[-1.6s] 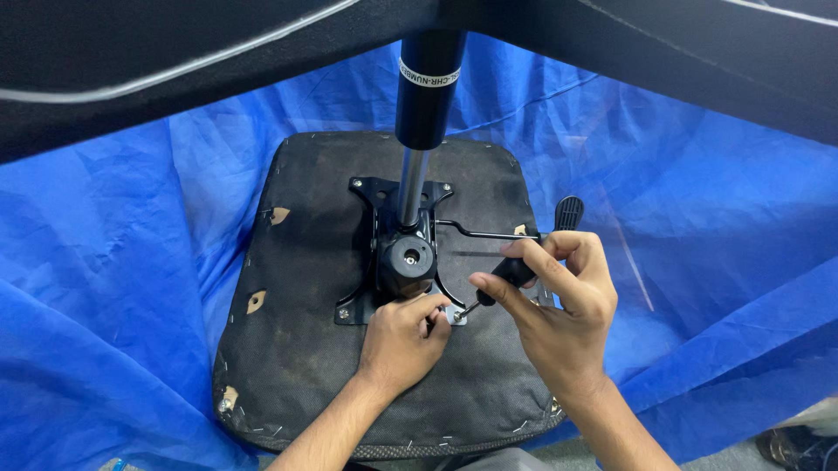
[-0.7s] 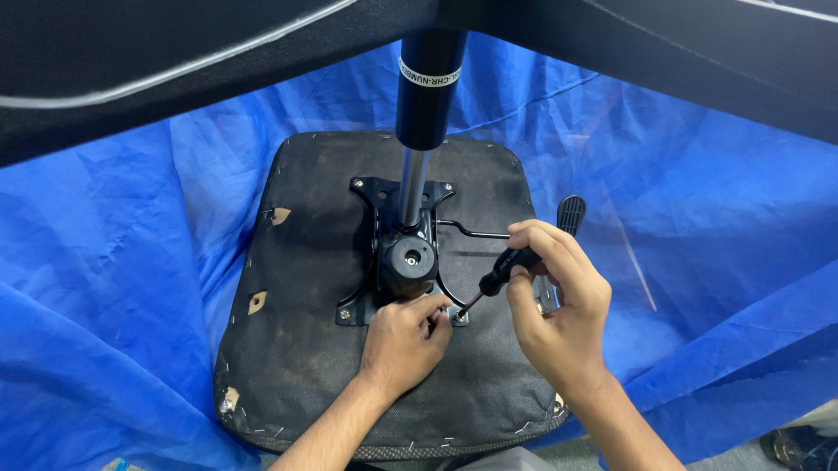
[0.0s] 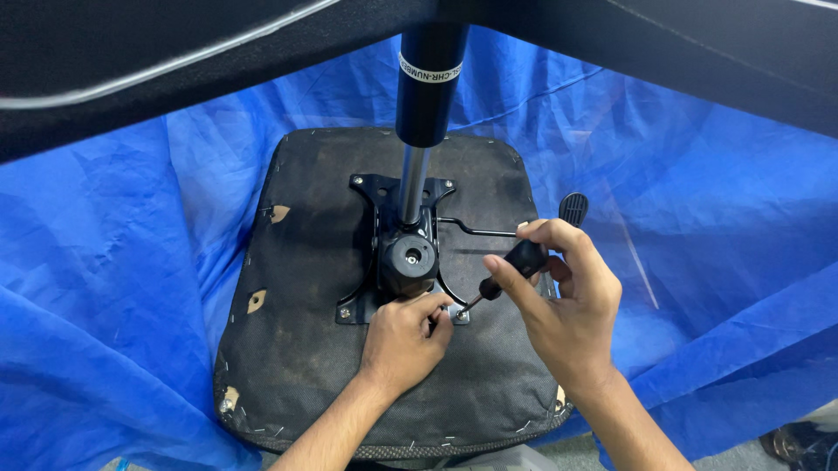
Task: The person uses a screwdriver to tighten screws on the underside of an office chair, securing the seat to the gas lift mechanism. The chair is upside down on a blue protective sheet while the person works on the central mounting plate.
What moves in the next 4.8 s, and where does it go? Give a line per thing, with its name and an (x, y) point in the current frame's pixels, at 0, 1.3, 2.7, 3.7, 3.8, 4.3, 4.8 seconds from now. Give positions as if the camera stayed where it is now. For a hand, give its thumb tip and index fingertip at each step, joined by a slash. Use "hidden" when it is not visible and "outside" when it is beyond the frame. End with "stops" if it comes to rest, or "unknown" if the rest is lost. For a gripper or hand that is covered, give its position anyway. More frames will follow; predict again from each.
right hand: (492, 262)/(528, 231) (502, 253)/(512, 230) (487, 264)/(513, 233) (503, 264)/(520, 222) (504, 265)/(523, 225) (488, 248)/(523, 226) (509, 259)/(521, 224)

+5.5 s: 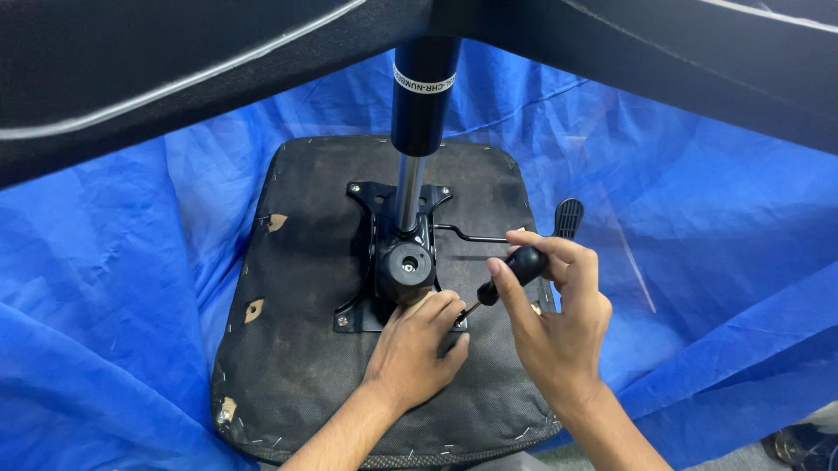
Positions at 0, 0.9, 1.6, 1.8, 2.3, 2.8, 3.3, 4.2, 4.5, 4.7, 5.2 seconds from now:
black-handled screwdriver: (505, 280) (497, 279) (498, 283) (500, 287) (496, 279) (498, 277) (500, 275) (484, 277) (483, 278) (484, 278) (494, 278)
left hand: (464, 342)/(462, 309) (456, 339)/(453, 294) (457, 335)/(454, 295) (457, 334)/(455, 295) (454, 332)/(455, 295) (456, 333)/(454, 298) (474, 358)/(456, 301) (472, 328)/(455, 308) stops
right hand: (495, 261)/(534, 238) (484, 270)/(508, 228) (483, 271)/(514, 238) (479, 272)/(513, 241) (499, 268)/(513, 229) (493, 257)/(514, 233) (511, 257)/(518, 234) (488, 262)/(501, 234) (491, 261)/(499, 231) stops

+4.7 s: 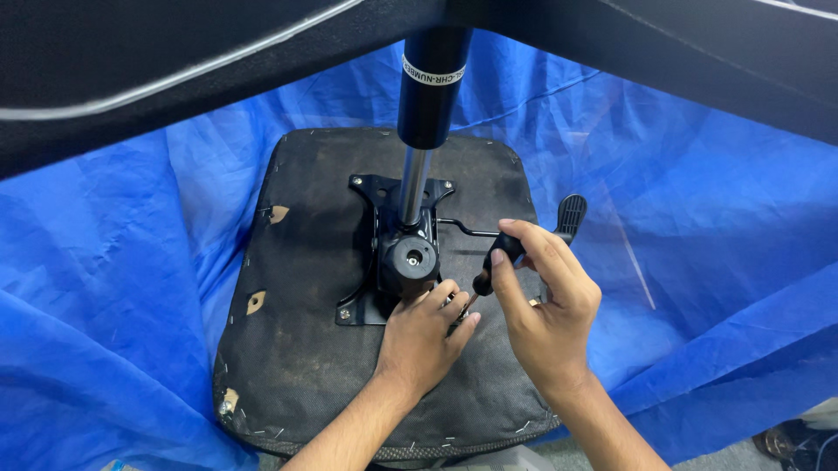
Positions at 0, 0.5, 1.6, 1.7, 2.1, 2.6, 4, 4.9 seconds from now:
right hand: (499, 254)/(508, 223) (499, 248)/(513, 222) (488, 252)/(517, 204) (495, 254)/(523, 202) (489, 257)/(510, 216) (480, 273)/(499, 231) (511, 268)/(508, 227) (486, 262)/(516, 232)

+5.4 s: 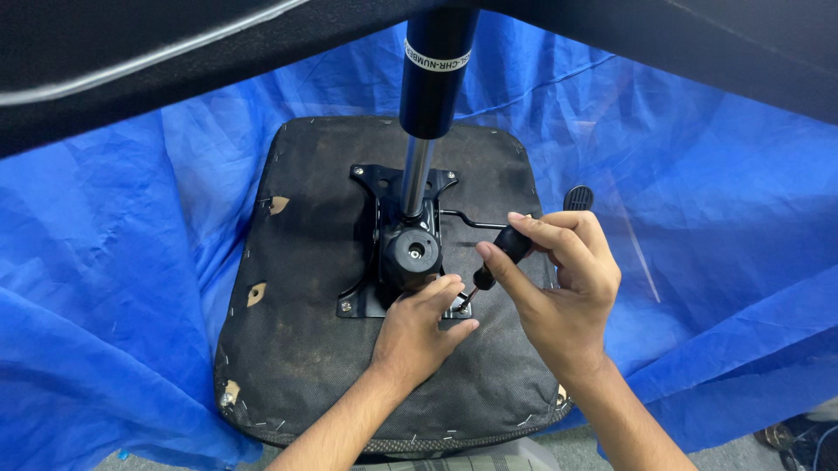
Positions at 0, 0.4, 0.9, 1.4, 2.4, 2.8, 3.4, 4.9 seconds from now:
right hand: (483, 249)/(511, 218) (495, 252)/(507, 212) (495, 253)/(510, 226) (499, 230)/(529, 221) (491, 258)/(512, 220) (504, 253)/(531, 223) (500, 245)/(534, 231) (483, 256)/(528, 227)

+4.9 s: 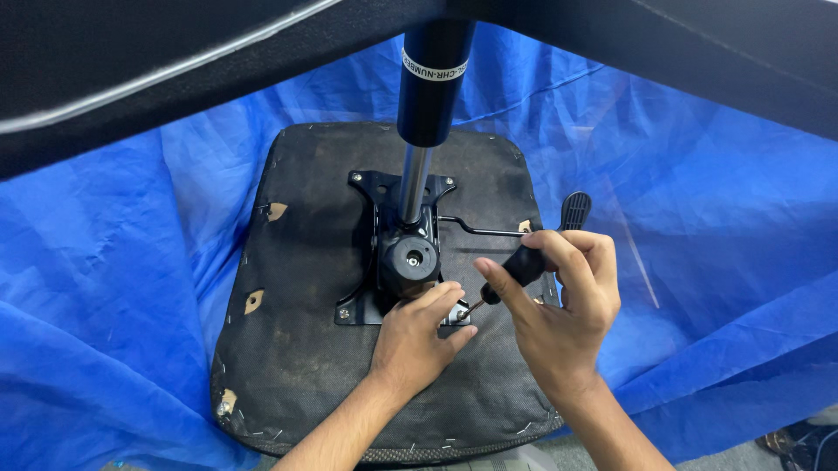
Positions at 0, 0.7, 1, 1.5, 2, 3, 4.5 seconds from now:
black-handled screwdriver: (505, 279) (501, 271) (505, 274) (508, 278) (500, 272) (509, 270) (520, 264)
left hand: (474, 332)/(460, 290) (475, 331)/(461, 289) (475, 333)/(460, 290) (474, 334)/(459, 290) (477, 333)/(463, 292) (476, 331)/(462, 295) (477, 340)/(464, 306)
right hand: (481, 263)/(526, 235) (504, 266)/(525, 223) (525, 284)/(525, 236) (493, 266)/(539, 236) (491, 266)/(518, 223) (508, 260)/(531, 218) (526, 248)/(559, 203)

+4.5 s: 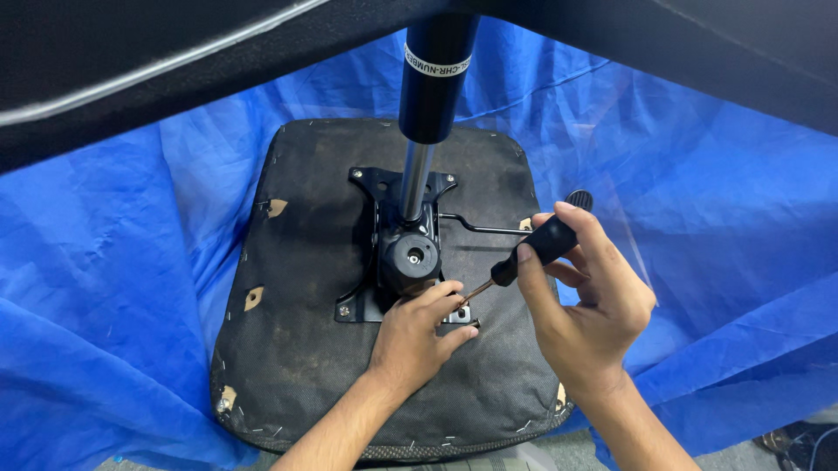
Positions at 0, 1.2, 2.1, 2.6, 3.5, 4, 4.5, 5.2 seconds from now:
black-handled screwdriver: (520, 262) (380, 273) (360, 255) (351, 260) (349, 260) (344, 264) (342, 263) (342, 257)
left hand: (476, 338)/(463, 304) (380, 334)/(341, 270) (352, 331)/(334, 288) (361, 331)/(340, 293) (360, 330)/(341, 294) (360, 331)/(339, 296) (362, 331)/(339, 297) (360, 327)/(340, 289)
right hand: (526, 246)/(559, 200) (378, 277)/(375, 213) (372, 253)/(354, 198) (362, 260)/(340, 208) (357, 258)/(335, 206) (352, 266)/(328, 215) (351, 266)/(323, 213) (319, 260)/(323, 207)

